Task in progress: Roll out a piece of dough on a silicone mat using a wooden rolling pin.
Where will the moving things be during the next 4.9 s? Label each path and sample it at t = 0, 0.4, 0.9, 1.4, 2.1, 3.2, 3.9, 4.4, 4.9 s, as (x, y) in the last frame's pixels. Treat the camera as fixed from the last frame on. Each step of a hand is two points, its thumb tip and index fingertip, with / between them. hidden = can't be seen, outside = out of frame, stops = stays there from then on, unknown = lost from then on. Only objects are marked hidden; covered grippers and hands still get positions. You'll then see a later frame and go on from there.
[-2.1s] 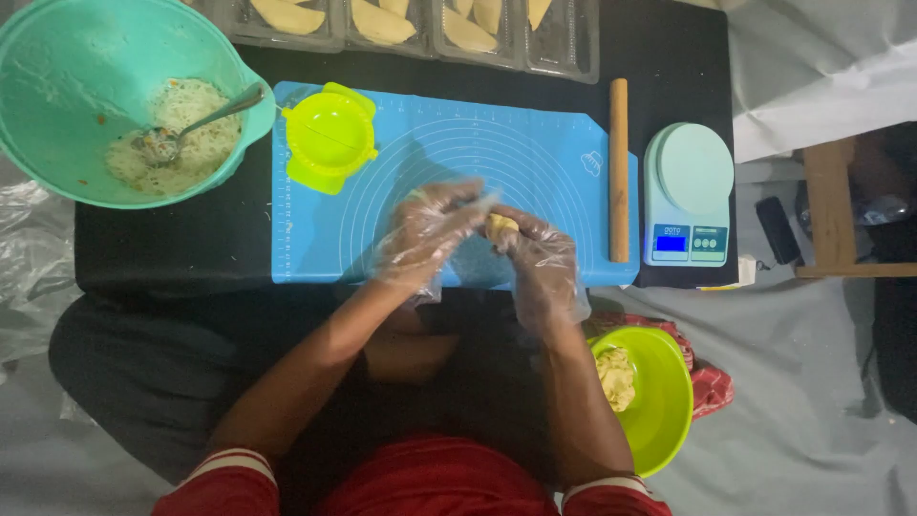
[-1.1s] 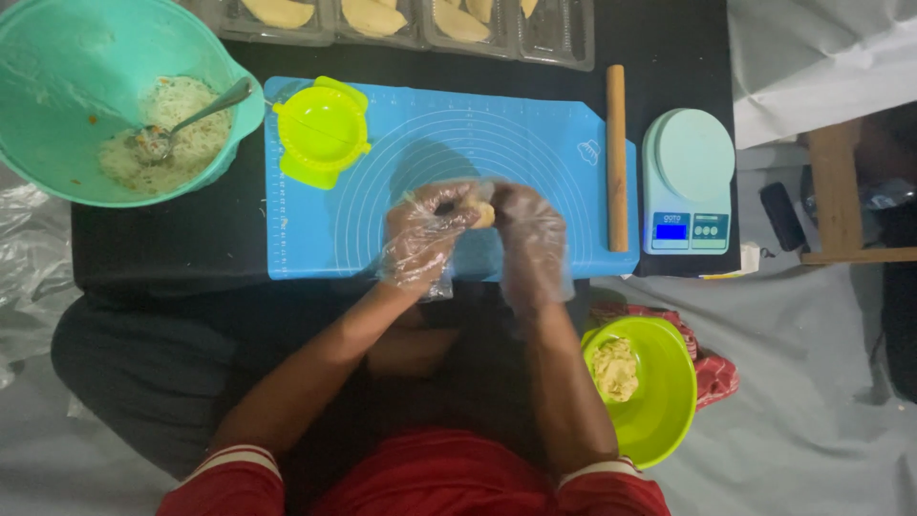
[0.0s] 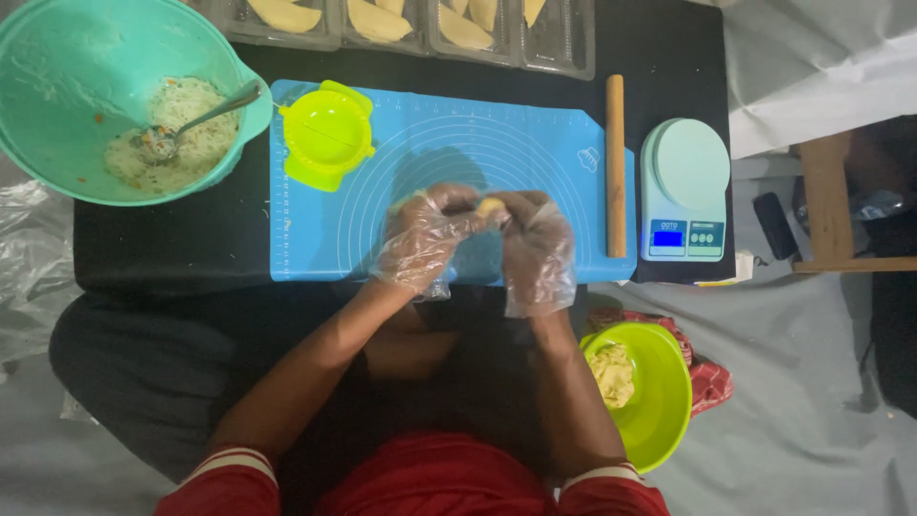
small piece of pale dough: (490, 209) (482, 206) (470, 204) (474, 205) (475, 211) (487, 223) (483, 216) stops
left hand: (500, 207)/(484, 191) (479, 197)/(473, 184) (462, 197)/(454, 186) (460, 200)/(458, 188) (462, 200)/(461, 192) (483, 218)/(480, 206) (499, 210)/(489, 204) (471, 205)/(474, 201) (476, 206)/(473, 202)
right hand: (486, 208)/(484, 201) (481, 213)/(475, 189) (478, 195)/(467, 178) (488, 198)/(479, 185) (495, 213)/(477, 181) (494, 203)/(492, 209) (489, 210)/(480, 203) (479, 210)/(477, 203) (499, 202)/(495, 190)

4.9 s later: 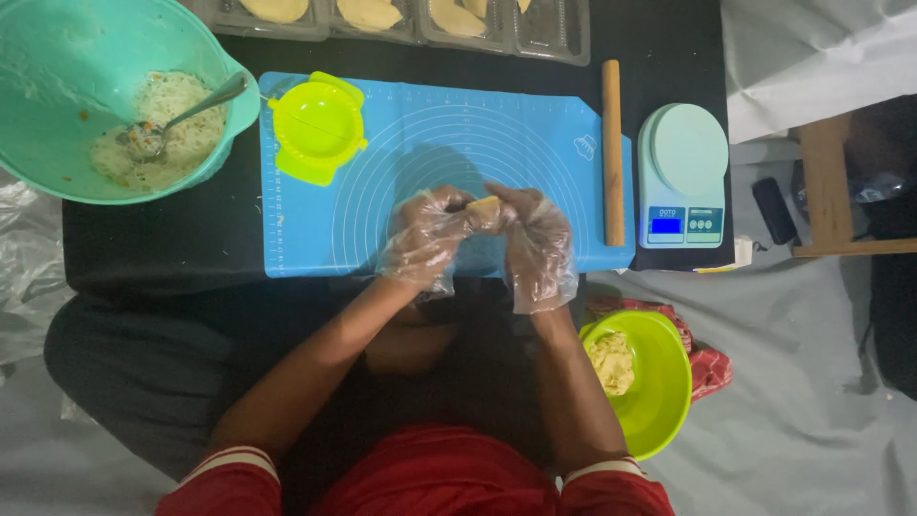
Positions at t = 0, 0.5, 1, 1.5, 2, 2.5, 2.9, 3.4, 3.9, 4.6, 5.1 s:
small piece of pale dough: (483, 208) (480, 195) (486, 160) stops
wooden rolling pin: (612, 153) (612, 153) (612, 153) (543, 170) (519, 192) (521, 190) (520, 191) (523, 184) stops
left hand: (473, 200)/(471, 196) (462, 180)/(459, 191) (443, 142)/(441, 129) (453, 119)/(460, 93) (475, 186)/(471, 118) (475, 175)/(478, 113) (477, 161)/(478, 104) (505, 201)/(484, 108) (510, 204)/(499, 117) (471, 138)/(482, 86) (467, 129)/(478, 82)
right hand: (497, 196)/(493, 183) (479, 187)/(472, 191) (551, 137)/(572, 125) (529, 175)/(550, 160) (489, 175)/(498, 167) (512, 166)/(510, 113) (516, 172)/(510, 113) (510, 160)/(521, 106) (500, 143)/(527, 101) (539, 146)/(557, 86) (542, 148)/(555, 85)

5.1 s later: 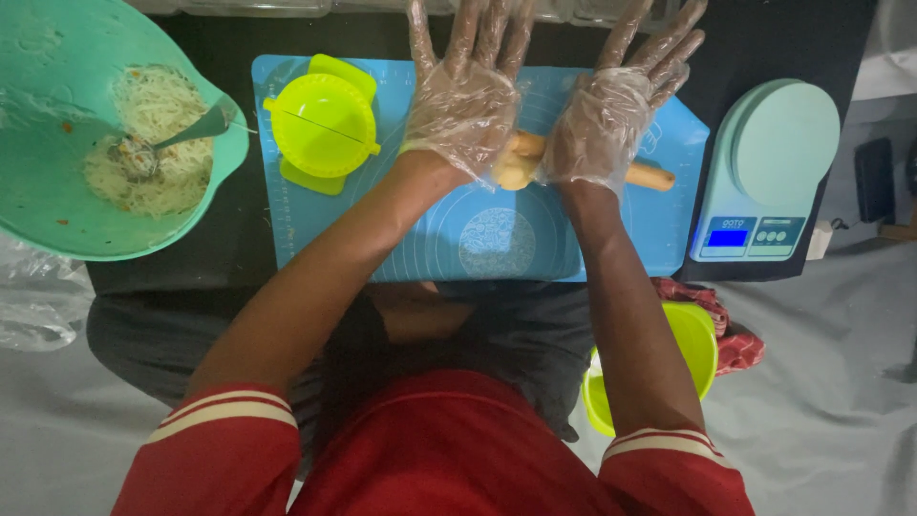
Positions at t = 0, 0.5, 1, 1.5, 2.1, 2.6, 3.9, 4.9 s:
small piece of pale dough: (514, 166) (514, 166) (514, 166) (514, 166) (514, 166) (514, 166) (516, 125) (513, 153)
wooden rolling pin: (572, 156) (567, 153) (578, 141) (570, 150) (575, 152) (570, 152) (553, 161) (574, 133)
left hand: (508, 74)/(530, 0) (499, 68)/outside (510, 59)/outside (508, 95)/(508, 11) (538, 112)/(511, 23) (521, 102)/(498, 0) (511, 83)/outside (528, 75)/(525, 17)
right hand: (611, 94)/outside (588, 57)/outside (591, 59)/outside (582, 105)/(619, 25) (586, 115)/(600, 37) (574, 112)/(601, 50) (529, 153)/(553, 96) (553, 135)/(552, 97)

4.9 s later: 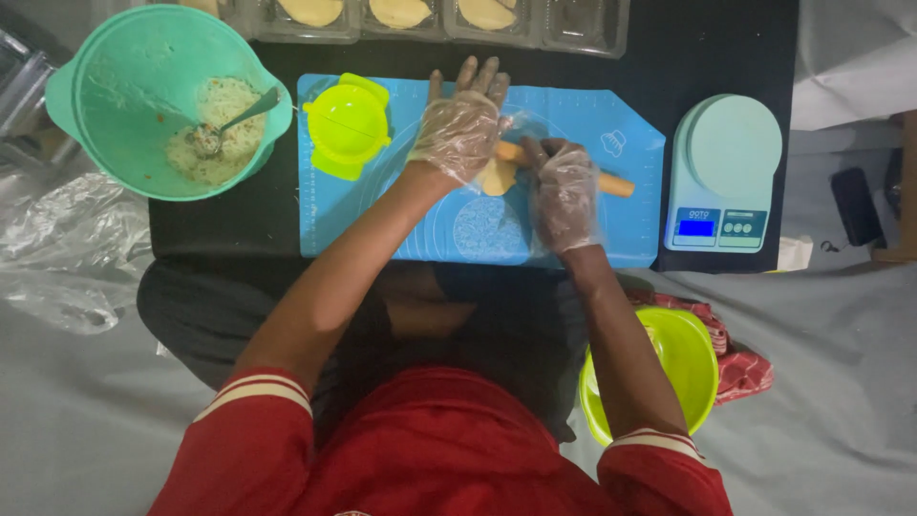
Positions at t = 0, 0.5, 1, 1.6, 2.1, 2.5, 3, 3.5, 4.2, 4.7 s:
small piece of pale dough: (497, 171) (497, 171) (497, 171) (492, 175) (491, 176) (490, 174) (489, 171) (492, 171) (496, 178) (507, 193)
wooden rolling pin: (549, 163) (540, 181) (541, 185) (543, 192) (536, 200) (529, 200) (518, 208) (512, 221) (602, 202) (603, 203)
left hand: (508, 118)/(505, 76) (491, 136)/(497, 87) (499, 149)/(497, 110) (495, 130)/(479, 155) (489, 132)/(486, 155) (485, 128)/(485, 151) (489, 131)/(482, 149) (496, 126)/(487, 147) (482, 206)/(489, 189) (504, 168)/(490, 155)
right hand: (531, 165)/(528, 134) (529, 194)/(519, 154) (529, 203)/(519, 156) (533, 207)/(516, 162) (522, 223)/(509, 177) (520, 225)/(502, 185) (513, 230)/(498, 194) (507, 249)/(491, 211) (577, 217)/(592, 180) (502, 199)/(510, 183)

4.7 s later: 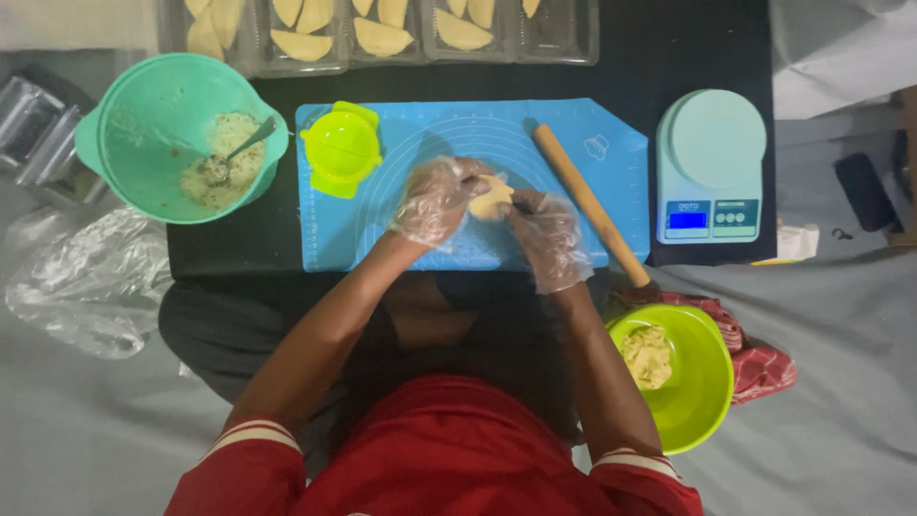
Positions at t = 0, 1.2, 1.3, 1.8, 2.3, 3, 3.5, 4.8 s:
small piece of pale dough: (490, 199) (493, 166) stops
wooden rolling pin: (592, 205) (500, 234) (500, 236) (497, 238) (503, 229) (476, 241) (508, 235) (519, 234)
left hand: (496, 180)/(482, 169) (522, 157)/(545, 115) (523, 153)/(549, 111) (537, 153)/(557, 93) (581, 142)/(589, 76) (528, 160)/(536, 102) (585, 165)/(600, 104) (611, 175)/(615, 114)
right hand: (494, 208)/(502, 193) (494, 257)/(507, 256) (492, 266)/(508, 259) (491, 279)/(508, 263) (494, 280)/(496, 279) (466, 282)/(462, 282) (493, 279)/(494, 278) (516, 274)/(502, 280)

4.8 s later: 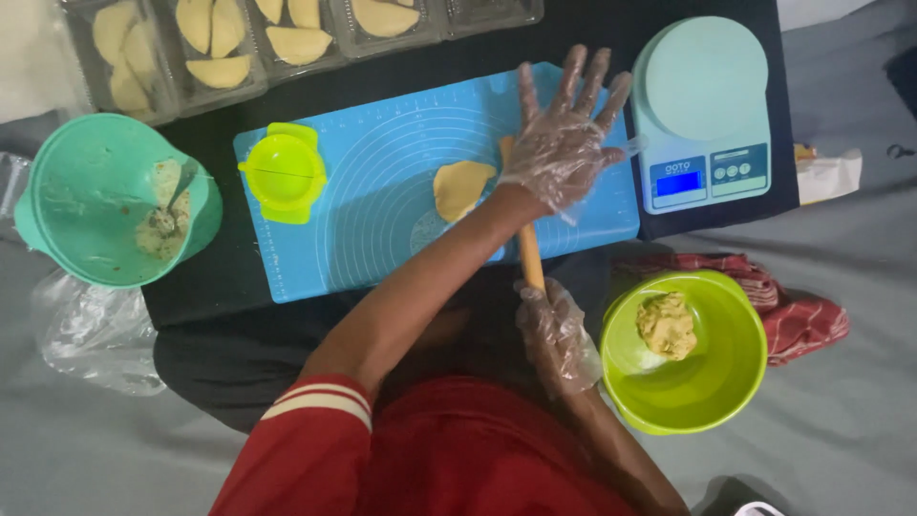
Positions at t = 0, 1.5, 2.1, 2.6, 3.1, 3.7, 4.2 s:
wooden rolling pin: (526, 235) (495, 239) (507, 255) (471, 259) (451, 249) (435, 229) (415, 220)
left hand: (625, 151)/(621, 74) (470, 153)/(446, 93) (587, 222)/(598, 157) (502, 204)/(481, 132) (467, 264)/(473, 283) (431, 236)/(459, 257) (445, 255)/(451, 262)
right hand: (526, 285)/(513, 289) (492, 307)/(487, 297) (500, 307)/(500, 298) (462, 310)/(489, 258) (492, 252)/(486, 213) (382, 157)/(395, 78) (348, 129)/(348, 43)

